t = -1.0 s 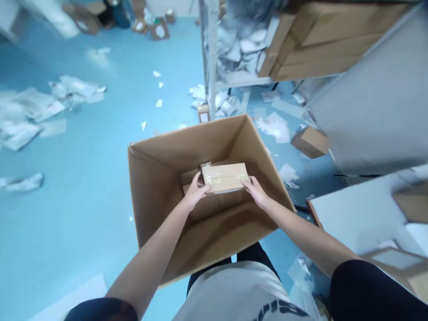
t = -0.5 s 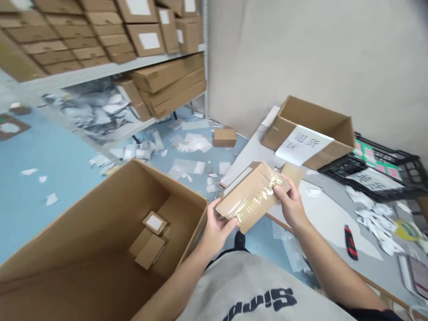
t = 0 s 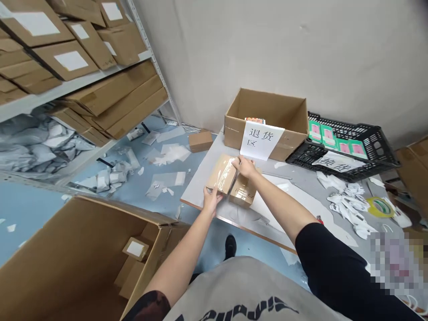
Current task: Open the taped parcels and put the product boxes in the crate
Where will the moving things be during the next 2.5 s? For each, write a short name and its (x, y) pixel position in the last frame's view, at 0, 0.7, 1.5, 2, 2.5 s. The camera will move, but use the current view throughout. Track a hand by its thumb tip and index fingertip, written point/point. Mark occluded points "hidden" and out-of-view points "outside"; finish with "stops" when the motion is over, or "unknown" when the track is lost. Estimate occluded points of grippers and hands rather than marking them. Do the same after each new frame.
long taped cardboard parcel: (222, 175) (236, 173) (236, 173) hidden hidden
left hand: (218, 184)/(209, 183) (124, 229)/(126, 226) (113, 290)/(111, 292) (133, 258)/(128, 256) (148, 263)/(143, 257)
right hand: (233, 162)/(237, 161) (145, 218)/(143, 213) outside unknown

